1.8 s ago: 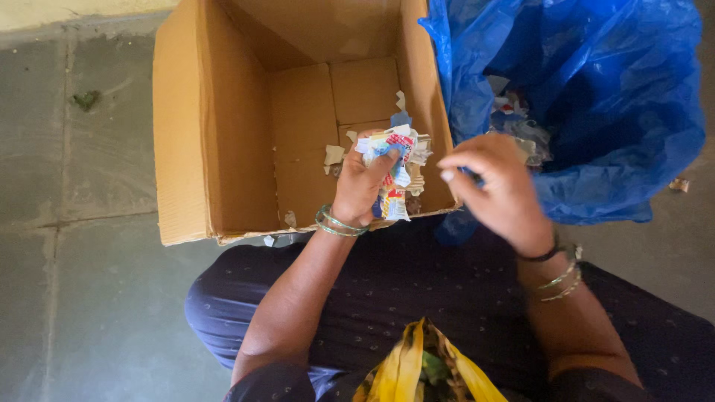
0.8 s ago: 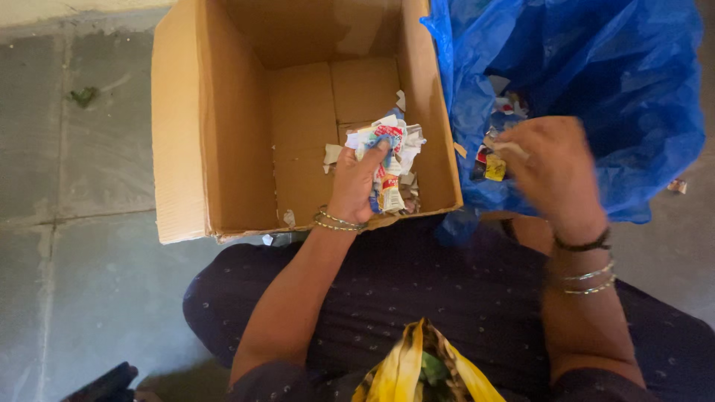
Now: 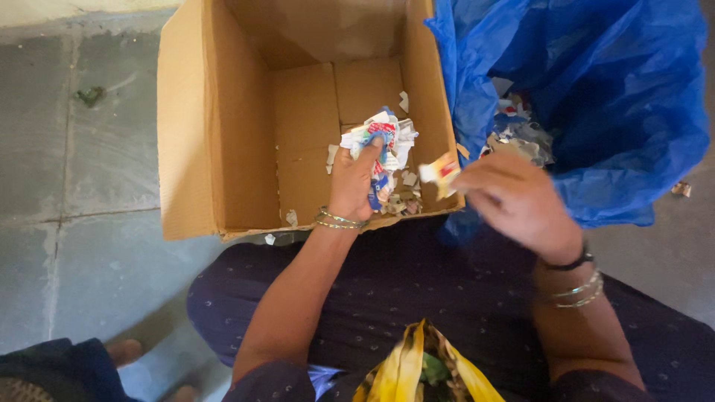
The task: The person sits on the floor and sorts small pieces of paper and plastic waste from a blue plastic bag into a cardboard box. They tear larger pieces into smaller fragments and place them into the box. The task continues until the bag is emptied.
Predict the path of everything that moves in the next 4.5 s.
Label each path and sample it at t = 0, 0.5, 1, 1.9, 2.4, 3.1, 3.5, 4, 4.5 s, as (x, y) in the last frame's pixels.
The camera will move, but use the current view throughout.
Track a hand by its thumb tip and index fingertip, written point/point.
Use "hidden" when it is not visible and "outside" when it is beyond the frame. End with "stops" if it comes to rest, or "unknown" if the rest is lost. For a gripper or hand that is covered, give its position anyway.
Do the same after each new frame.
bunch of paper and plastic scraps: (381, 152) (383, 152) (389, 155) (386, 153) (385, 155) (402, 170) (404, 165) stops
red, yellow and white carton scrap: (441, 173) (482, 166) (525, 158) (525, 158) (525, 158) (525, 158) (525, 158) (525, 158) hidden
small white paper sliver: hidden hidden hidden hidden hidden (412, 143) (469, 123) hidden hidden
left hand: (380, 139)/(381, 128) (381, 140)/(383, 129) (389, 145)/(390, 133) (386, 143)/(390, 132) (385, 141)/(388, 129) (408, 163)/(411, 141) (405, 158)/(408, 138) (403, 156)/(405, 139) (399, 153)/(400, 135)
right hand: (466, 194)/(457, 186) (553, 156)/(545, 138) (417, 181)/(416, 164) (444, 164)/(438, 160) (536, 128)/(533, 122) (428, 150)/(430, 137) (480, 131)/(480, 125) (445, 155)/(448, 149) (496, 130)/(498, 132)

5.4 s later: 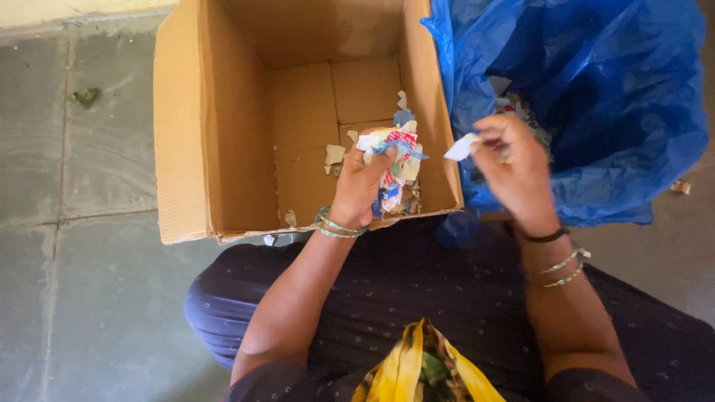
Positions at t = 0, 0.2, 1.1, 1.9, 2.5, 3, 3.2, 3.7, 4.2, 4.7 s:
bunch of paper and plastic scraps: (392, 162) (391, 163) (388, 162) (401, 175) (393, 168) (398, 176) (393, 170) (388, 167) (393, 171) (393, 172)
white paper scrap: (461, 147) (506, 134) hidden hidden hidden hidden hidden hidden hidden hidden
curved white paper scrap: hidden hidden (449, 153) (519, 153) hidden hidden hidden hidden hidden hidden
pink patterned wrapper scrap: (400, 138) (399, 139) (396, 138) (415, 155) (488, 125) hidden hidden hidden hidden hidden
long blue plastic strip: hidden hidden hidden (423, 131) (413, 128) (427, 139) (436, 135) (546, 101) hidden hidden
short blue plastic strip: hidden hidden hidden hidden hidden hidden hidden (393, 148) (404, 159) (427, 141)
left hand: (393, 149)/(397, 135) (392, 148)/(397, 136) (388, 147)/(391, 135) (406, 163)/(411, 146) (395, 152)/(399, 137) (404, 165)/(414, 148) (398, 158)/(403, 142) (392, 151)/(396, 138) (403, 158)/(402, 143) (406, 159)/(405, 145)
right hand: (475, 147)/(481, 129) (514, 133)/(515, 118) (456, 151)/(462, 129) (430, 160)/(433, 156) (510, 128)/(511, 125) (443, 156)/(431, 141) (454, 150)/(441, 137) (566, 105)/(561, 93) (438, 174)/(430, 160) (460, 154)/(450, 137)

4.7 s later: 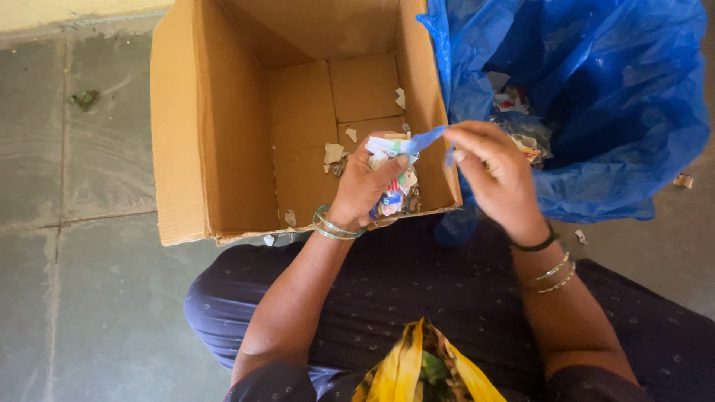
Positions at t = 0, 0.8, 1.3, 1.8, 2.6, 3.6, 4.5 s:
bunch of paper and plastic scraps: (392, 170) (391, 168) (389, 166) (395, 172) (403, 185) (400, 182) (396, 178)
small beige paper scrap: hidden (405, 175) (483, 142) hidden hidden hidden hidden
dark printed paper scrap: hidden hidden hidden hidden hidden (443, 151) (423, 154)
left hand: (405, 157)/(404, 143) (400, 153)/(399, 137) (395, 147)/(398, 137) (401, 155)/(409, 145) (412, 171)/(424, 153) (408, 168)/(421, 154) (406, 166)/(411, 158)
right hand: (460, 152)/(449, 134) (413, 179)/(422, 173) (491, 143)/(502, 142) (455, 150)/(452, 141) (431, 161)/(430, 154) (458, 142)/(451, 137) (419, 173)/(423, 134)

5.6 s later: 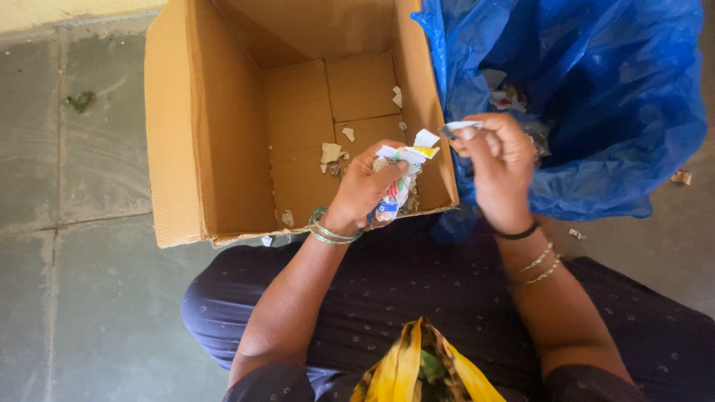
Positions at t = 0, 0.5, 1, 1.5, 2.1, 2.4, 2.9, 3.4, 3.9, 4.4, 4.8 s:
yellow and white paper scrap: (422, 150) (426, 155) (444, 144) hidden hidden hidden hidden hidden hidden hidden hidden
white paper strip: hidden hidden hidden (434, 144) (520, 118) hidden hidden hidden hidden hidden hidden
broad white paper scrap: hidden hidden hidden (394, 152) (398, 151) (400, 151) (398, 151) (409, 156) (468, 121) (522, 143) hidden
small white printed scrap: hidden hidden hidden hidden hidden hidden hidden hidden (414, 153) (417, 159) (449, 141)
right hand: (468, 133)/(468, 127) (443, 155)/(441, 135) (458, 139)/(454, 126) (491, 140)/(491, 123) (530, 119)/(533, 108) (460, 153)/(463, 135) (506, 133)/(499, 125) (433, 159)/(434, 158) (497, 132)/(496, 130) (423, 175)/(423, 146) (461, 140)/(459, 129)

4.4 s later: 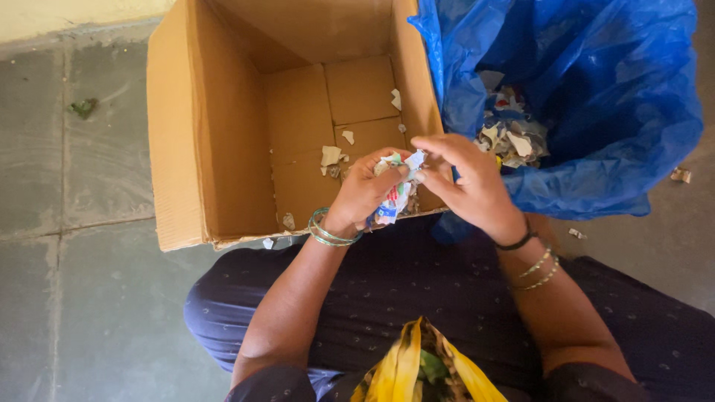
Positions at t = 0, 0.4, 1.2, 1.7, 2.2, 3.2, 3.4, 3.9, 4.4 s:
small white printed scrap: (416, 160) (447, 141) hidden hidden hidden hidden hidden hidden hidden
white and green paper scrap: hidden (420, 170) (447, 151) hidden hidden hidden hidden hidden hidden
red paper scrap: hidden hidden hidden hidden (424, 161) (492, 143) (506, 139) stops
off-white paper scrap: hidden hidden hidden hidden hidden (419, 158) (422, 164) (526, 119) (529, 148)
left hand: (406, 169)/(416, 163) (407, 167)/(417, 162) (401, 162)/(413, 157) (398, 161)/(412, 155) (399, 163)/(414, 157) (399, 161)/(412, 158) (400, 164)/(413, 161) (395, 155)/(403, 150) (394, 154)/(402, 147)
right hand: (421, 175)/(421, 146) (459, 140)/(457, 129) (450, 152)/(448, 148) (445, 166)/(444, 152) (430, 165)/(432, 157) (464, 161)/(466, 140) (433, 164)/(433, 152) (540, 120)/(540, 110) (410, 189)/(399, 183)

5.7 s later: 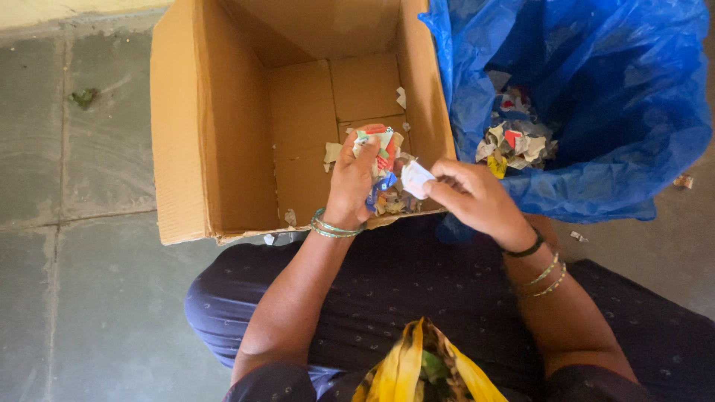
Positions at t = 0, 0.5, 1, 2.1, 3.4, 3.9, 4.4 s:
bunch of paper and plastic scraps: (378, 162) (379, 162) (391, 171) (389, 177) (389, 174) stops
square white paper scrap: (417, 179) (522, 128) hidden hidden hidden hidden hidden
left hand: (373, 138)/(383, 131) (375, 137)/(387, 130) (387, 142)/(401, 142) (383, 146)/(404, 155) (381, 143)/(399, 148) (376, 137)/(406, 147) (376, 144)/(394, 151)
right hand: (428, 189)/(430, 190) (527, 137)/(532, 135) (428, 167)/(426, 142) (411, 179)/(408, 151) (400, 196)/(409, 176) (503, 134)/(505, 123) (399, 187)/(404, 167)

